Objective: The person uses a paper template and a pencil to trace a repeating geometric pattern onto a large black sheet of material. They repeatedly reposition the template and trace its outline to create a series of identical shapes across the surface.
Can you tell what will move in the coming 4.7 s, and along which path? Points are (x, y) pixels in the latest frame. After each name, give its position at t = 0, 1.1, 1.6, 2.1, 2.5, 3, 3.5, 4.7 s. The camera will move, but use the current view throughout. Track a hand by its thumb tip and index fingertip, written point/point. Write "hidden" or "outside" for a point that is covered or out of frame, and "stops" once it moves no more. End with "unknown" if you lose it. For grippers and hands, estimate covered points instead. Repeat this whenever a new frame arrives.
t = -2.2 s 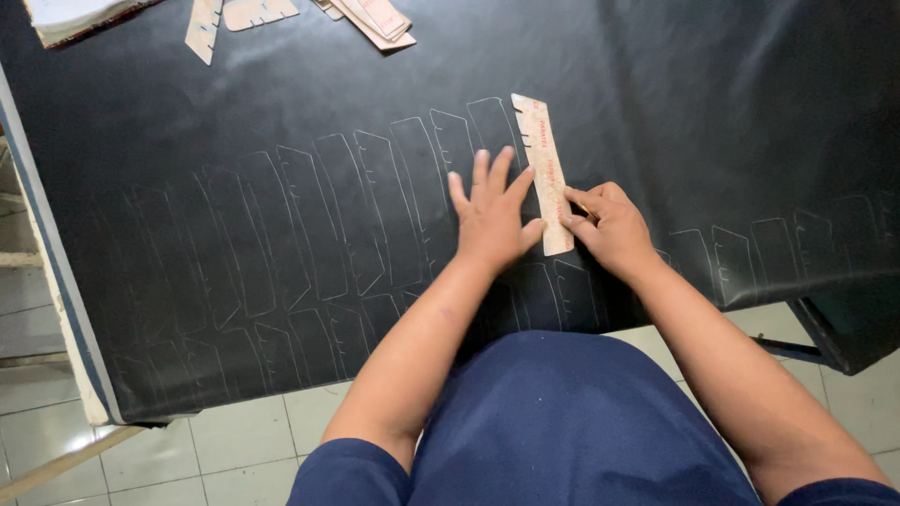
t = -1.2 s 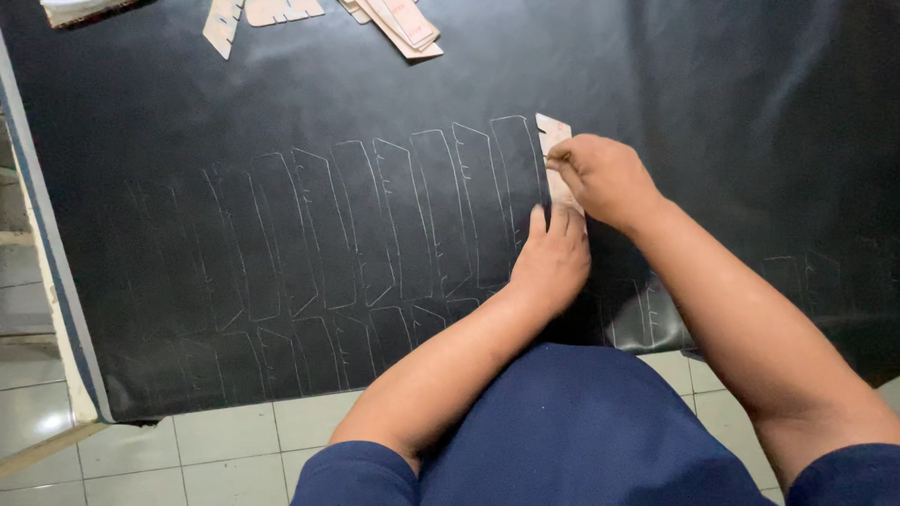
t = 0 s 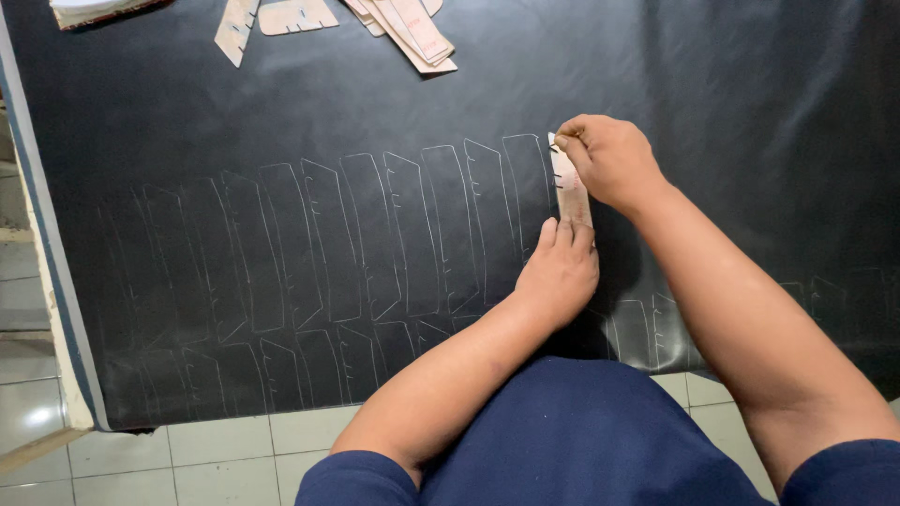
long notched tan paper template: (574, 207) (572, 208) (572, 207) (574, 207) (576, 204) (589, 196) (640, 222) (589, 194)
thin gold marking pen: (560, 141) (611, 277) (592, 295) (575, 247) (599, 235) (627, 222) (673, 254) (629, 235)
left hand: (591, 262)/(584, 247) (567, 258)/(578, 235) (563, 260)/(575, 215) (546, 229)/(569, 221) (539, 251)/(561, 219) (519, 286)/(527, 252) (500, 288)/(506, 248) (577, 262)/(575, 203)
right hand: (562, 137)/(563, 137) (609, 282)/(607, 274) (590, 302)/(590, 292) (574, 251)/(578, 246) (571, 254)/(598, 220) (606, 236)/(615, 225) (655, 275)/(673, 230) (609, 274)/(611, 212)

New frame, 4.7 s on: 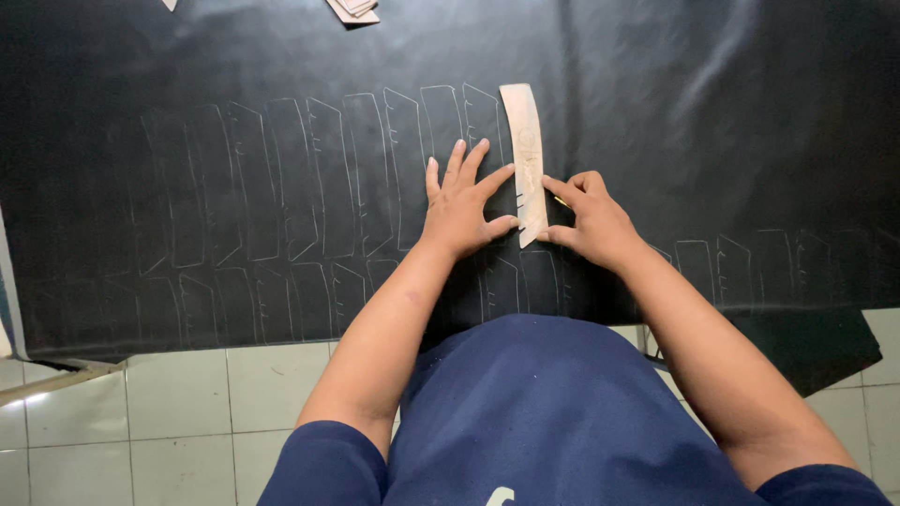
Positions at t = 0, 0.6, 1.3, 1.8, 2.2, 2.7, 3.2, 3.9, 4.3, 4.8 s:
thin gold marking pen: (562, 201) (562, 201) (562, 202) (563, 203) (554, 192) (515, 170) (519, 154) (507, 89) (532, 72) (556, 186)
left hand: (512, 227)/(511, 167) (513, 225)/(511, 167) (513, 225)/(514, 177) (521, 235)/(525, 192) (520, 227)/(527, 195) (537, 228)/(526, 198) (547, 220)/(532, 189) (538, 199)/(541, 185) (530, 212)/(534, 179) (524, 228)/(530, 159)
right hand: (543, 239)/(546, 179) (541, 237)/(548, 180) (540, 237)/(546, 179) (542, 237)/(549, 181) (547, 200)/(541, 179) (511, 174)/(517, 176) (513, 151)/(517, 153) (505, 85)/(510, 83) (526, 72)/(531, 71) (558, 190)/(558, 183)

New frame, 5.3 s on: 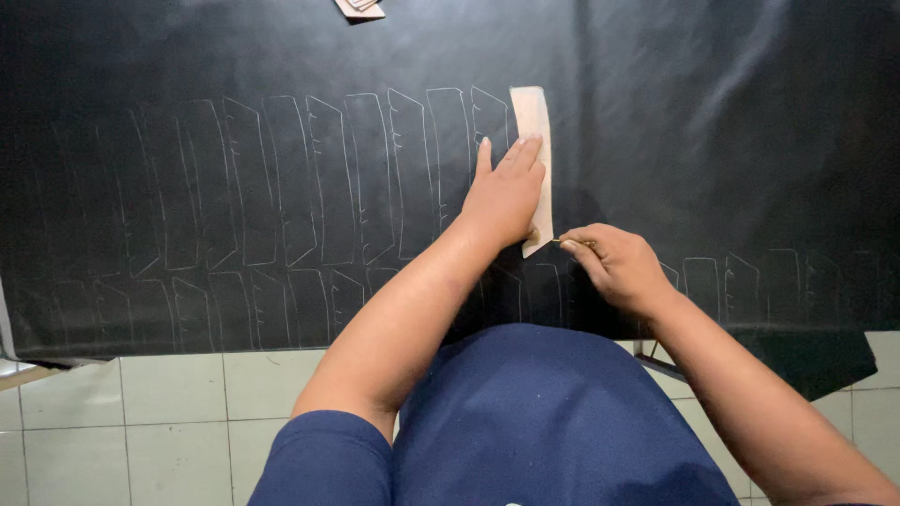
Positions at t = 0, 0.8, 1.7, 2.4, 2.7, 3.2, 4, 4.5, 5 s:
thin gold marking pen: (574, 240) (549, 235) (548, 199) (582, 211) (655, 214) (663, 211) (676, 205) (668, 198) (666, 195)
left hand: (529, 234)/(537, 168) (528, 209)/(533, 171) (525, 172)/(538, 172) (512, 176)/(540, 161) (506, 176)/(528, 145) (338, 147)/(324, 113) (210, 173)/(163, 165) (287, 170)/(258, 147) (348, 158)/(317, 132)
right hand: (567, 246)/(565, 239) (546, 241)/(544, 235) (542, 202)/(544, 198) (589, 220)/(576, 197) (647, 237)/(648, 191) (641, 220)/(657, 192) (659, 217)/(672, 200) (653, 212)/(665, 198) (649, 209)/(662, 191)

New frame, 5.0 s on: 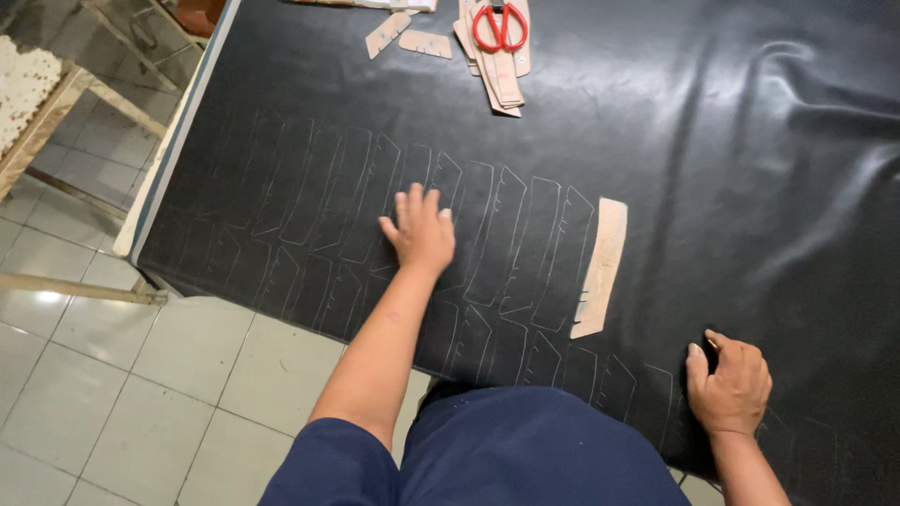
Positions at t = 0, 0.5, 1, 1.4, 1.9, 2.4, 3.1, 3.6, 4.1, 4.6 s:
long notched tan paper template: (603, 268) (603, 268) (603, 268) (603, 268) (594, 251) (617, 242) (648, 284) stops
thin gold marking pen: (713, 343) (707, 340) (703, 337) (697, 330) (703, 334) (652, 355) (661, 318) (655, 320) stops
left hand: (448, 214)/(432, 187) (480, 232)/(466, 199) (514, 247)/(509, 214) (536, 253)/(529, 221) (573, 298)/(560, 253) (573, 283)/(577, 270) (607, 321)/(623, 274) stops
right hand: (694, 350)/(710, 339) (689, 346)/(707, 332) (685, 345)/(703, 330) (676, 347)/(698, 324) (679, 349)/(704, 326) (649, 328)/(636, 314) (637, 315)/(652, 309) (635, 332)/(645, 297) stops

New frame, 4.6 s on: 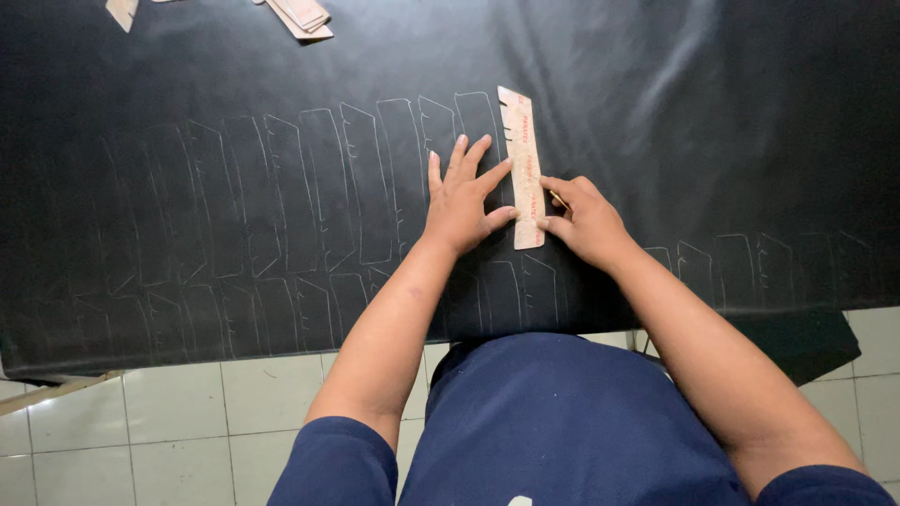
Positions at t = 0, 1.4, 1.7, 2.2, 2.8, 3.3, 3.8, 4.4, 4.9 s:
thin gold marking pen: (560, 200) (522, 136) (526, 121) (519, 100) (521, 82) (559, 131) (572, 251) (534, 205) (582, 200)
left hand: (513, 214)/(509, 161) (550, 209)/(538, 204) (547, 208)/(539, 193) (542, 205)/(531, 167) (542, 211)/(537, 177) (532, 196)/(536, 174) (533, 220)/(536, 167) (523, 176)/(533, 173) (535, 209)/(512, 191)
right hand: (543, 222)/(542, 180) (521, 138)/(524, 138) (516, 128)/(516, 126) (513, 104)/(512, 103) (515, 85)/(516, 85) (550, 136)/(551, 131) (565, 258)/(560, 251) (527, 211)/(528, 207) (572, 206)/(553, 211)

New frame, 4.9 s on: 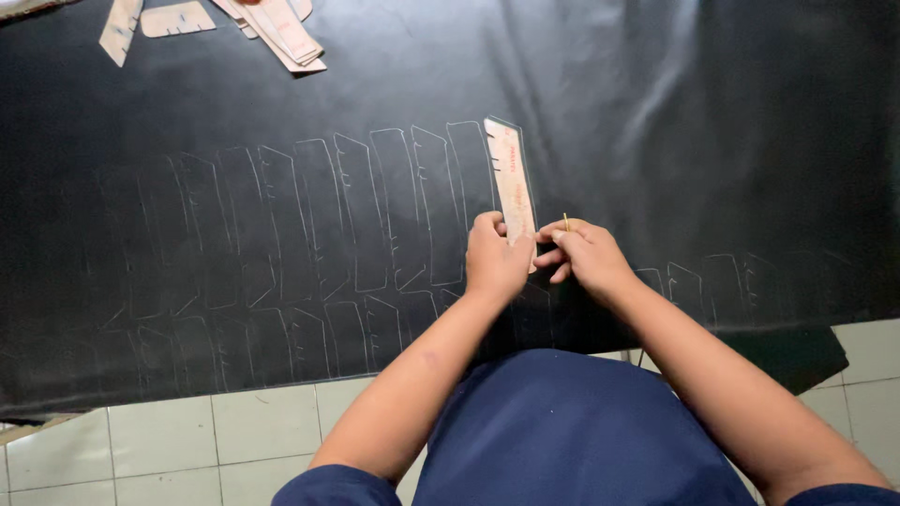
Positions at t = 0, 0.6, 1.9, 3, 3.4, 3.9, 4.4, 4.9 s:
long notched tan paper template: (513, 194) (557, 190) stops
thin gold marking pen: (567, 224) (597, 217) (583, 223) (546, 182) (541, 134) (540, 107) (569, 101) (592, 247)
left hand: (521, 234)/(498, 215) (536, 207)/(536, 159) (547, 250)/(546, 196) (562, 242)/(547, 205) (569, 232)/(562, 221) (563, 217)/(562, 201) (556, 215)/(558, 194) (557, 244)/(558, 191)
right hand: (557, 230)/(539, 235) (577, 229)/(571, 229) (567, 242)/(571, 212) (545, 185)/(547, 189) (537, 137)/(538, 134) (536, 111)/(536, 108) (560, 103)/(562, 102) (593, 251)/(589, 243)

